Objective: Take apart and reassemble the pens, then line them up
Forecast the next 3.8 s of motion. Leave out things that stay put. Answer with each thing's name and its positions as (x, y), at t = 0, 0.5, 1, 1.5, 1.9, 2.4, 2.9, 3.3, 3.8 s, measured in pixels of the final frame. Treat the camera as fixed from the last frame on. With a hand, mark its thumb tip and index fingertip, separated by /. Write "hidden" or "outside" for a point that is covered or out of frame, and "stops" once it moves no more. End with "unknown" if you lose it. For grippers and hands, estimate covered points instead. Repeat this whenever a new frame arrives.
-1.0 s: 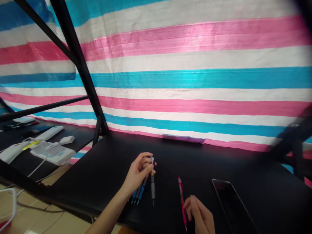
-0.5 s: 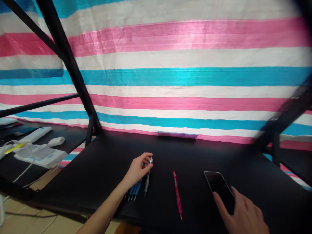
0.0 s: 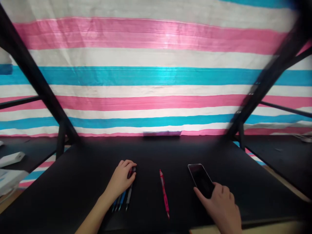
gray pen: (130, 190) (132, 177) stops
pink pen: (164, 193) (164, 193) (164, 191) (165, 188) (158, 189) (148, 181) stops
left hand: (134, 172)/(138, 167) (151, 181)/(162, 176) (157, 187)/(166, 188) (160, 189)/(164, 185) (151, 187)/(148, 183) (145, 180)/(139, 178) stops
right hand: (197, 186)/(214, 185) (198, 184)/(213, 182) (177, 199)/(175, 195) (181, 187)/(182, 201) (207, 195)/(204, 187) (231, 209)/(240, 208) (219, 201)/(235, 204) (217, 202)/(232, 203) (229, 214)/(245, 214)

